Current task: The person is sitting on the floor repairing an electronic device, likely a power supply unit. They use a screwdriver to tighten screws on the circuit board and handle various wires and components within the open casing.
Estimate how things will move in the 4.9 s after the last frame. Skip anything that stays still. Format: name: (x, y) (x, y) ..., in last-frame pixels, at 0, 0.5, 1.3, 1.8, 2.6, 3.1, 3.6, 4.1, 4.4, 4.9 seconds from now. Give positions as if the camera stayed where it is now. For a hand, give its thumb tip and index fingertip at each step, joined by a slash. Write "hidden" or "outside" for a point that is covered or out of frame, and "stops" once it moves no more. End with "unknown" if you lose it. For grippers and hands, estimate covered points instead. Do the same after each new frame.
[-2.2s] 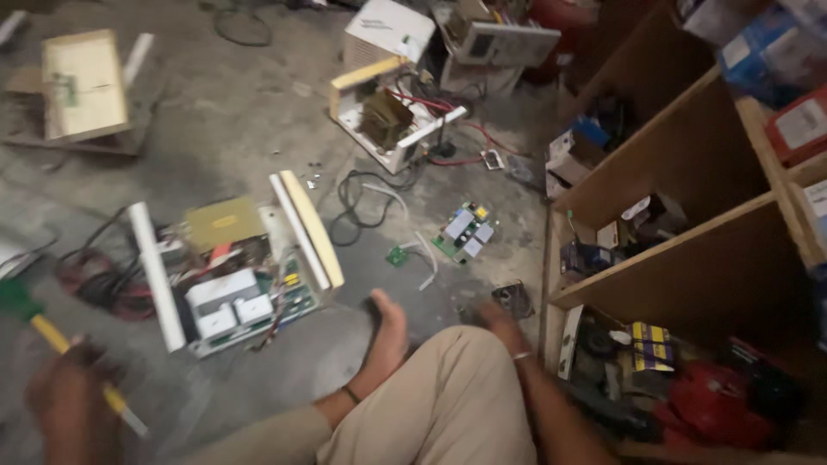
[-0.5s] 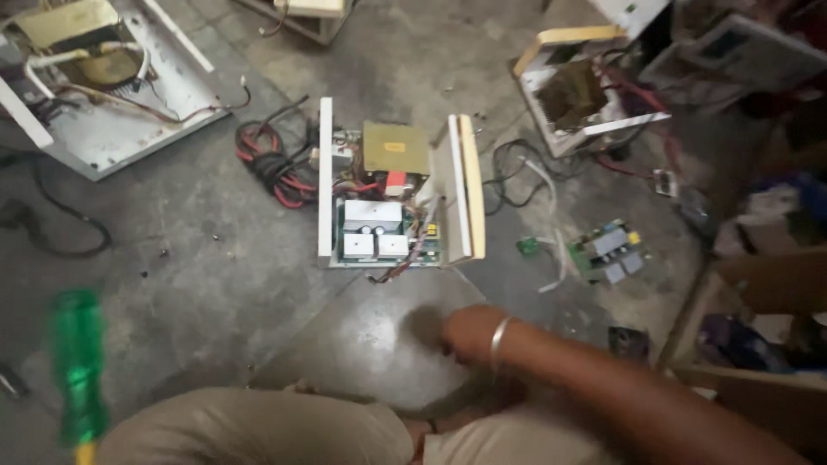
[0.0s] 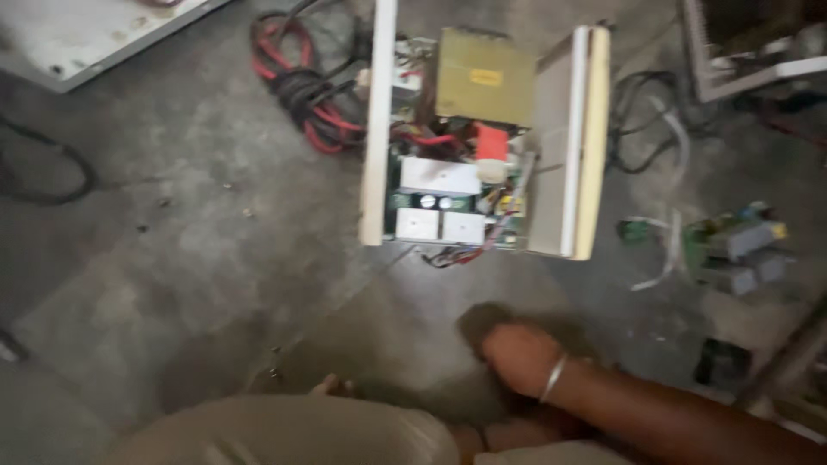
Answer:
green and yellow screwdriver: (109, 392) (159, 429) (285, 173) (296, 172) (307, 183) stops
open power supply unit with circuit board: (473, 145) (473, 145) (473, 145) (490, 157) (486, 163) (467, 163) (482, 175) (485, 181) (492, 176) (492, 176)
thin wire bundle with connectors: (463, 253) (463, 253) (463, 253) (463, 253) (463, 253) (463, 253) (463, 253) (496, 278) (495, 266) (495, 269)
left hand: (373, 394)/(365, 390) (395, 431)/(389, 418) (303, 196)/(303, 197) (324, 219)/(309, 202) (423, 244)/(411, 225) (429, 291)/(401, 278) (465, 268)/(445, 267) (500, 319)/(498, 296) (480, 292)/(484, 283) (520, 291)/(525, 286)
right hand: (494, 359)/(495, 360) (531, 393)/(523, 392) (552, 338)/(548, 323) (585, 268)/(618, 230) (570, 258)/(584, 231) (555, 249)/(569, 239) (605, 221)/(616, 200) (599, 258)/(587, 260) (523, 295)/(521, 271) (534, 291)/(528, 284)

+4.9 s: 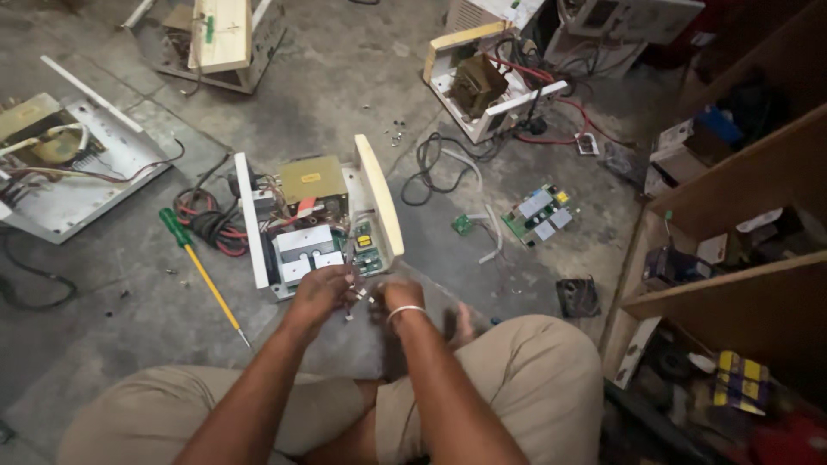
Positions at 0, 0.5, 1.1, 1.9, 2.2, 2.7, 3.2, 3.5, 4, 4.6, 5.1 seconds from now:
left hand: (347, 280)/(356, 278) (347, 284)/(359, 277) (353, 284)/(350, 273) (349, 284)/(354, 277) (349, 283)/(350, 277) (345, 289)/(351, 287) (344, 287)/(352, 280) (348, 282)/(349, 273) (348, 293)/(353, 282) (340, 295)/(341, 290) (340, 296)/(342, 287)
right hand: (379, 285)/(373, 281) (363, 293)/(357, 283) (366, 296)/(367, 293) (382, 281)/(383, 280) (374, 299)/(372, 292) (383, 292)/(387, 287) (382, 284)/(376, 286) (362, 293)/(362, 299) (360, 279)/(358, 283) stops

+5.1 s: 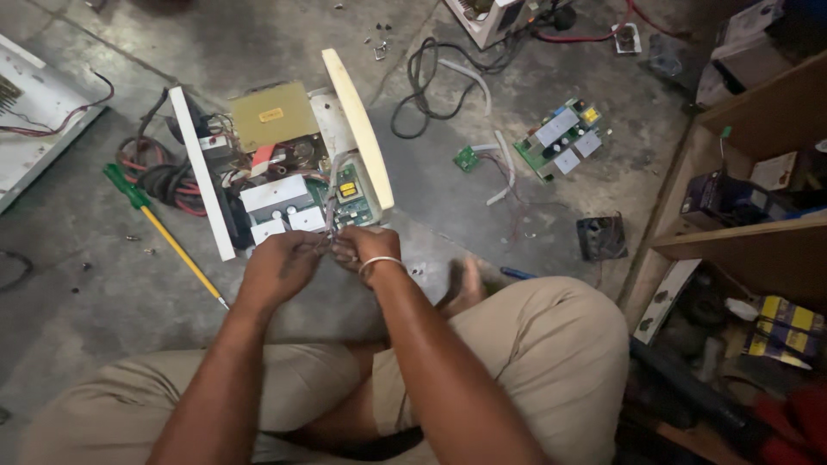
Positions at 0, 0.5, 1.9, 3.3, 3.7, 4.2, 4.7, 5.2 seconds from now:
thin wire bundle with connectors: (329, 236) (328, 235) (335, 231) (337, 231) (336, 235) (340, 236) (319, 262) (323, 248)
left hand: (316, 253)/(319, 241) (314, 251)/(318, 239) (321, 250)/(323, 223) (319, 240)/(325, 221) (317, 240)/(326, 220) (292, 229)/(306, 208) (306, 251)/(310, 243) (318, 247)/(333, 225)
right hand: (342, 230)/(342, 231) (337, 231)/(340, 237) (341, 229)/(340, 231) (345, 227)/(344, 228) (346, 228)/(344, 230) (360, 228)/(351, 231) (362, 266)/(360, 254) (382, 248)/(376, 238)

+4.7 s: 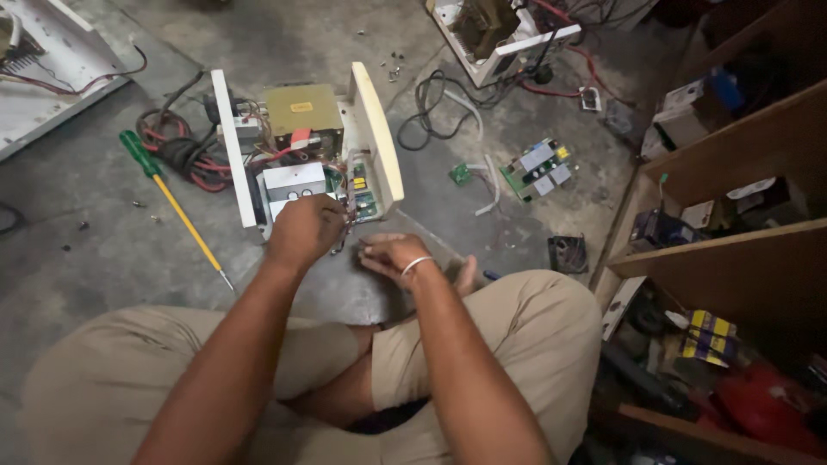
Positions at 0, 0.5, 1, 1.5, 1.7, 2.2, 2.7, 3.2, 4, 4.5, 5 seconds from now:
thin wire bundle with connectors: (348, 227) (357, 211) (360, 209) (357, 221) (357, 221) (358, 217) stops
left hand: (338, 216)/(340, 212) (351, 211)/(367, 193) (359, 225)/(369, 205) (348, 197)/(356, 180) (340, 203)/(344, 198) (353, 228)/(354, 220) (357, 231)/(359, 222) (354, 202)/(350, 198) (359, 217)/(359, 212) (350, 223)/(359, 200) (355, 226)/(363, 209)
right hand: (372, 248)/(370, 238) (388, 237)/(383, 229) (384, 230)/(381, 220) (382, 227)/(380, 221) (377, 232)/(380, 228) (368, 233)/(363, 235) (375, 219)/(370, 221) (372, 212)/(371, 217) stops

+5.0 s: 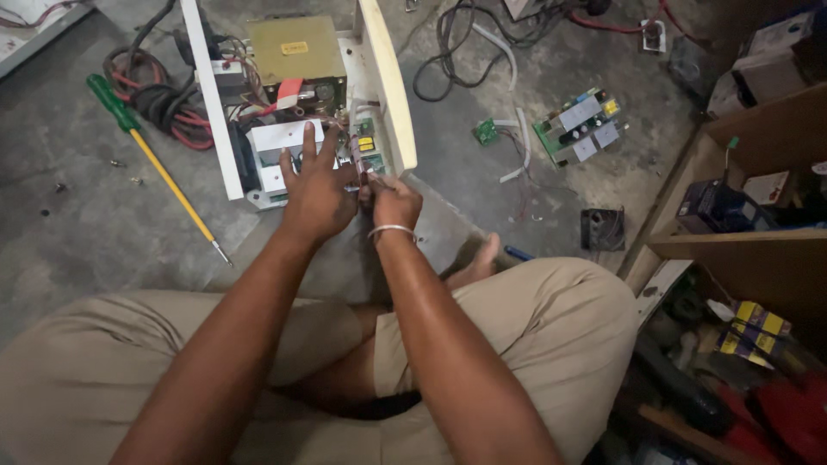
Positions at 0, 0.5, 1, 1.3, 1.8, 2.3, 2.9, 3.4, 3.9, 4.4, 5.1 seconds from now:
thin wire bundle with connectors: (362, 180) (361, 191) (353, 205) (371, 180) stops
left hand: (351, 199)/(360, 179) (327, 182)/(340, 158) (332, 239)/(350, 223) (336, 231)/(350, 208) (348, 239)/(356, 204) (352, 240)/(356, 202) (358, 241)/(355, 208) (356, 225)/(358, 207) (360, 216)/(360, 208) (368, 217)/(361, 205) (358, 203)/(358, 199)
right hand: (370, 176)/(367, 178) (371, 214)/(363, 212) (355, 219)/(363, 208) (377, 197)/(382, 188) (379, 190)/(383, 185) (377, 192)/(381, 186) (374, 192)/(380, 186) (375, 195)/(380, 188) (374, 201)/(375, 185) (373, 207)/(376, 189) (386, 204)/(390, 196)

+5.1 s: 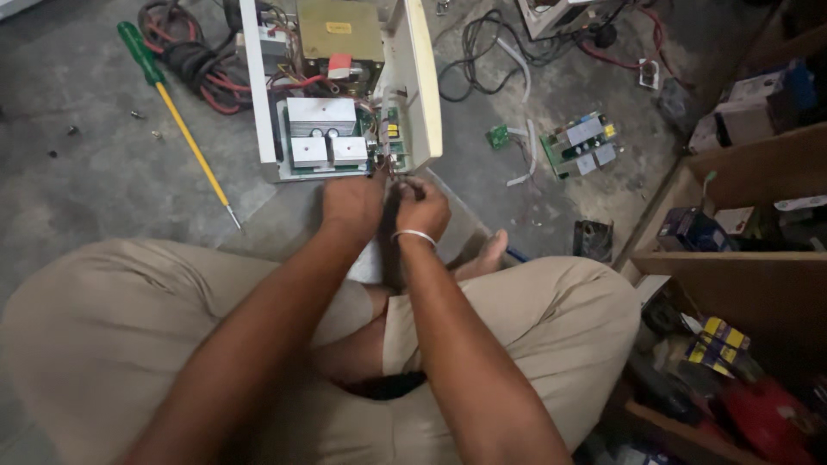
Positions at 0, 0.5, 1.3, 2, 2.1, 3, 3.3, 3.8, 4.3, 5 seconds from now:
right hand: (405, 186)/(409, 179) (412, 172)/(417, 164) (407, 169)/(412, 160) (407, 171)/(413, 162) (405, 170)/(412, 164) (415, 170)/(419, 178) (409, 171)/(416, 178) (406, 167)/(415, 173) (404, 169)/(415, 176) (404, 170)/(409, 168)

